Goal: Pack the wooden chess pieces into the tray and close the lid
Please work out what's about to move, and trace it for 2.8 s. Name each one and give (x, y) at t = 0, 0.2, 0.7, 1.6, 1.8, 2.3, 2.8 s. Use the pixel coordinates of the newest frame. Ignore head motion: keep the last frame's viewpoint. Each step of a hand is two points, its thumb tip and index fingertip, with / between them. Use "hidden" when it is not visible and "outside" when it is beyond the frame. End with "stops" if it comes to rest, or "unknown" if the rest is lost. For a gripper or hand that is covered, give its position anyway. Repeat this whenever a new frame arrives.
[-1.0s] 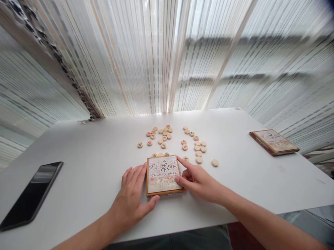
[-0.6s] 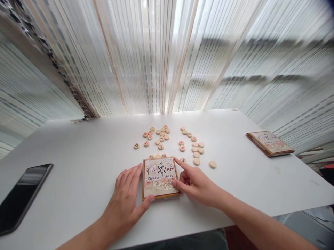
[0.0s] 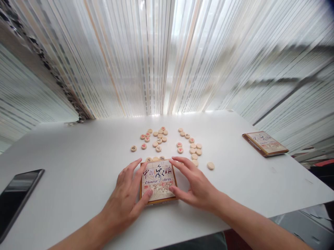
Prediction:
Chinese chess box lid: (159, 182) (159, 181) (160, 185) (160, 189) stops
left hand: (146, 187)/(148, 164) (148, 187)/(150, 163) (150, 189)/(152, 165) (159, 212)/(157, 169) (158, 213)/(157, 169) (156, 209)/(158, 171) (151, 181)/(150, 159)
right hand: (172, 186)/(169, 161) (170, 196)/(166, 160) (170, 203)/(165, 164) (170, 215)/(164, 168) (171, 216)/(164, 169) (172, 213)/(153, 166) (173, 208)/(156, 167)

